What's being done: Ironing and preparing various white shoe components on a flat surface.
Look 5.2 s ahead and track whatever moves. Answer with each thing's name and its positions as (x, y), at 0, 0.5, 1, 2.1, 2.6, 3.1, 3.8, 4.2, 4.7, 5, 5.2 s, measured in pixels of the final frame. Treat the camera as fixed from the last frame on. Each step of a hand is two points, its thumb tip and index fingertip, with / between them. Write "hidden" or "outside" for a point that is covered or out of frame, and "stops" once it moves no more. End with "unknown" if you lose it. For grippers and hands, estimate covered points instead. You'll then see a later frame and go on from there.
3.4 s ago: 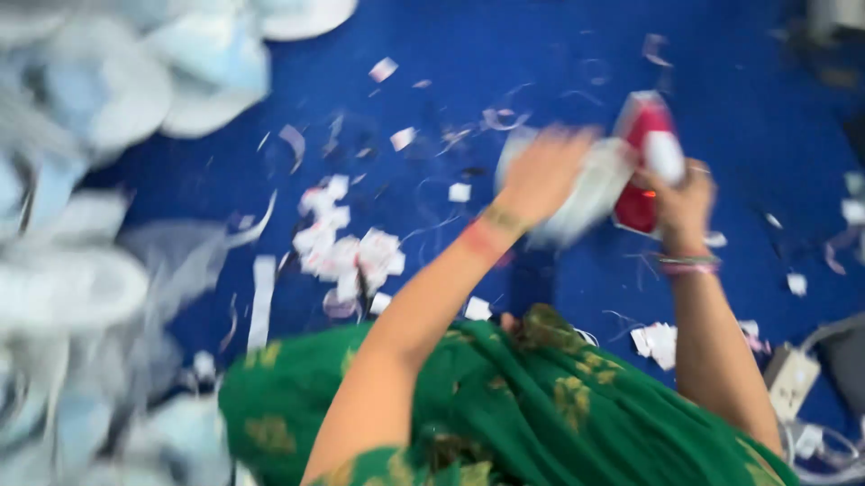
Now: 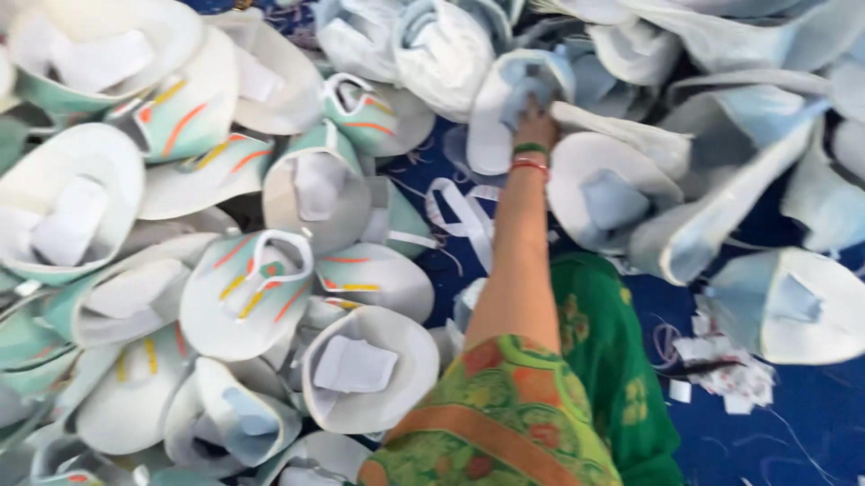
white and blue shoe upper: (516, 108) (516, 108) (492, 133) outside outside outside outside outside outside outside outside
small white and red label: hidden hidden hidden hidden hidden hidden (747, 432) outside outside outside outside
left hand: (549, 123)/(543, 111) (434, 144)/(424, 123) (427, 126)/(403, 127) outside outside (689, 372)/(696, 357) (750, 420)/(757, 428) outside outside outside outside

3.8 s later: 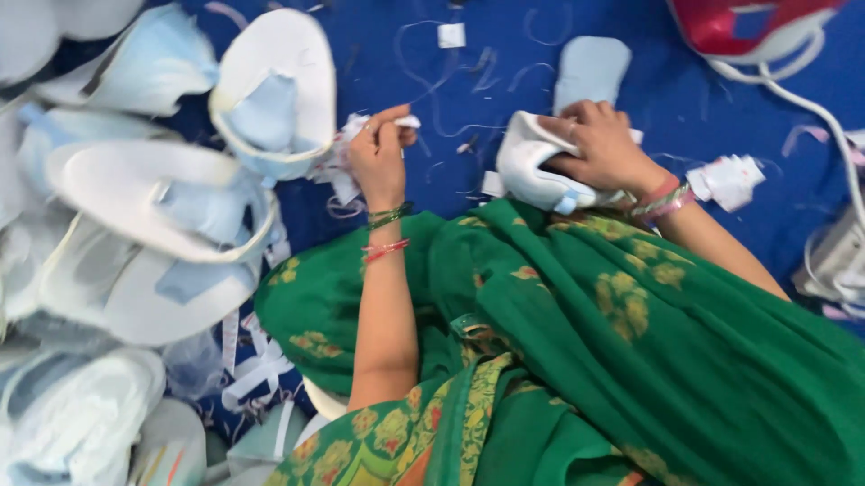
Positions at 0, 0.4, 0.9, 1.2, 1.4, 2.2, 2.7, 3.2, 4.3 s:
red and white iron: (750, 27) (750, 27) (750, 27) (750, 27) (750, 27) (668, 69) (649, 66) (644, 77) outside
white and blue shoe upper: (568, 142) (574, 166) (583, 164) (581, 164) (580, 162) (576, 161) (571, 152) (571, 153) hidden
small white and red label: (407, 123) (588, 88) (595, 84) (594, 86) (593, 82) hidden hidden hidden hidden
left hand: (392, 119)/(403, 110) (583, 81)/(586, 74) (579, 96)/(580, 78) (558, 139)/(582, 95) (558, 134)/(583, 92) (580, 145)/(586, 106) (617, 185)/(601, 132) (617, 187)/(601, 138) unknown
right hand: (563, 157)/(546, 120) (578, 147)/(584, 125) (600, 138)/(600, 89) (602, 138)/(597, 95) (621, 146)/(613, 132) (603, 89)/(642, 60) (598, 74)/(640, 40) (599, 81)/(637, 48) outside

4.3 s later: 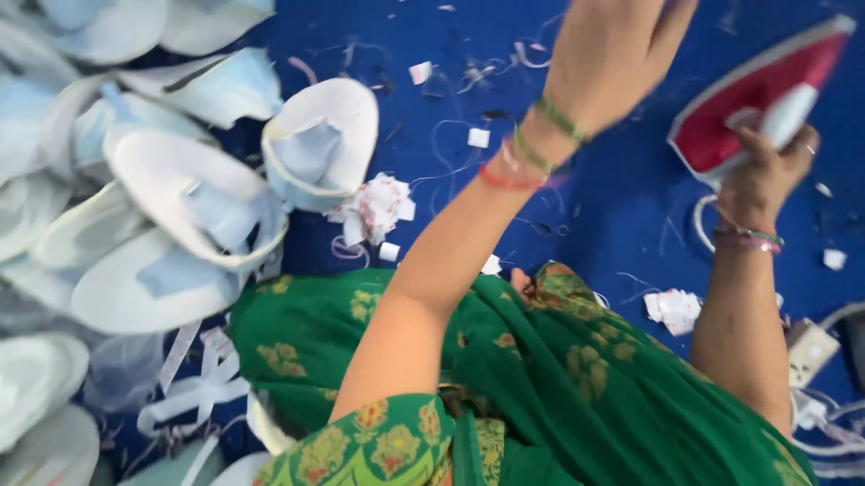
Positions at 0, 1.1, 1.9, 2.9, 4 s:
red and white iron: (760, 105) (740, 163) stops
white and blue shoe upper: (320, 142) (594, 165) (594, 216) (585, 222) (578, 245)
small white and red label: hidden hidden hidden (508, 216) (615, 181)
right hand: (744, 133)/(787, 117) (612, 216)/(616, 195) (587, 248)/(582, 204) (576, 240)/(572, 200) (609, 230)/(615, 184)

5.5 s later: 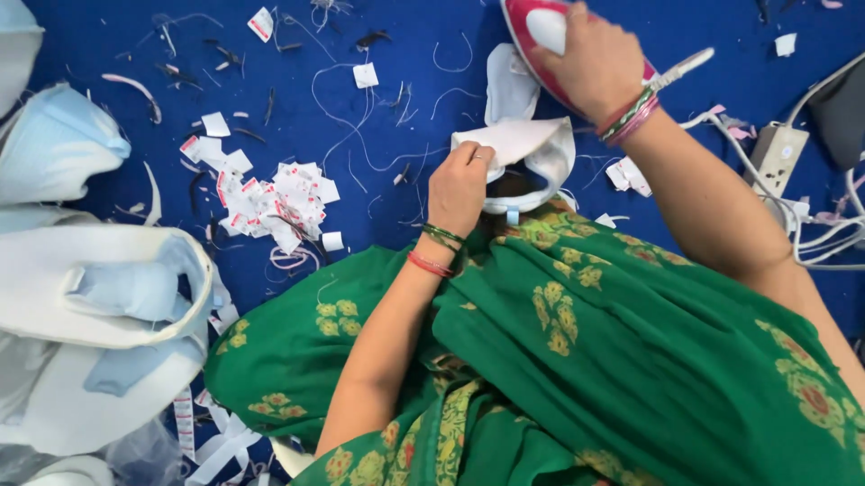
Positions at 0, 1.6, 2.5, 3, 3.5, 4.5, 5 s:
red and white iron: (574, 51) outside (657, 36) stops
white and blue shoe upper: (101, 286) (101, 286) (105, 210) (502, 75) (520, 102) (478, 135) (495, 165)
small white and red label: hidden hidden hidden hidden hidden (224, 176) (395, 101)
right hand: (534, 52)/(575, 11) outside (594, 101)/(626, 70) (555, 84)/(543, 63) (582, 86)/(561, 70) (480, 133)/(448, 117) (501, 155)/(484, 147)

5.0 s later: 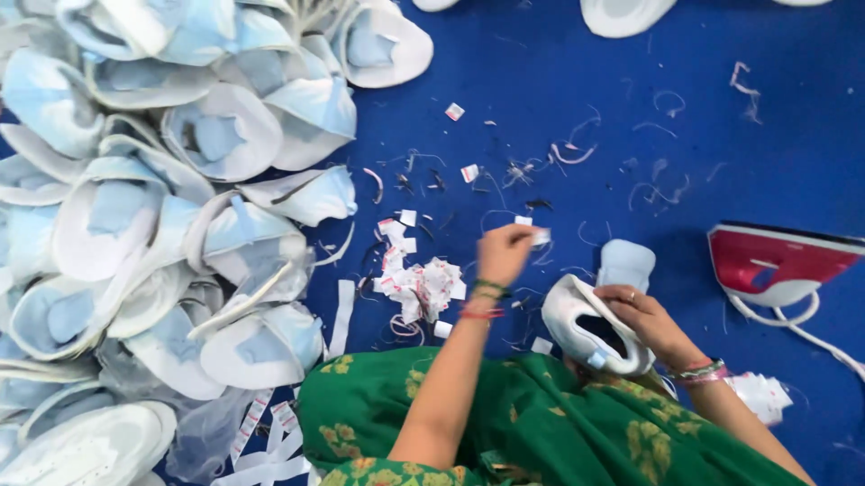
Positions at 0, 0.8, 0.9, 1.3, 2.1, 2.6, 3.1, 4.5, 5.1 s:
red and white iron: (777, 263) (777, 263) (777, 263) (777, 263) (707, 236) (688, 250) (681, 250) (695, 227) (684, 254)
white and blue shoe upper: (601, 313) (620, 302) (621, 303) (609, 305) (605, 300) (607, 298) (609, 297) (619, 293) (610, 306)
small white and red label: (539, 236) (628, 254) (628, 257) (626, 255) (626, 247) hidden hidden hidden hidden
left hand: (528, 237)/(533, 230) (622, 253)/(619, 245) (621, 255)/(617, 245) (605, 291)/(617, 256) (608, 280)/(618, 251) (614, 274)/(621, 245) (638, 287)/(622, 257) (646, 326)/(647, 295) (649, 341)/(649, 307)
right hand: (610, 302)/(597, 294) (617, 298)/(643, 258) (617, 299)/(640, 259) (617, 299)/(634, 259) (698, 246)/(736, 251) (643, 244)/(680, 241) (640, 238)/(678, 229) (656, 243)/(694, 231) (651, 247)/(687, 239)

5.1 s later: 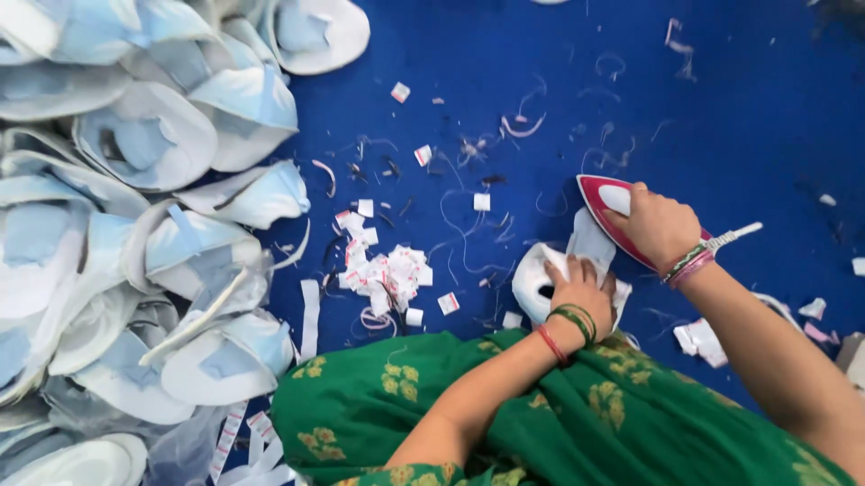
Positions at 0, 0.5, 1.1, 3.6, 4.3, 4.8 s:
red and white iron: (635, 223) (630, 202) (735, 219) (681, 298) stops
white and blue shoe upper: (570, 281) (570, 281) (646, 42) hidden hidden hidden
left hand: (611, 308)/(609, 274) (612, 307)/(605, 271) (633, 91)/(638, 47) (318, 303)/(342, 295) unknown
right hand: (604, 216)/(638, 204) (603, 191)/(639, 183) (722, 243)/(750, 245) unknown

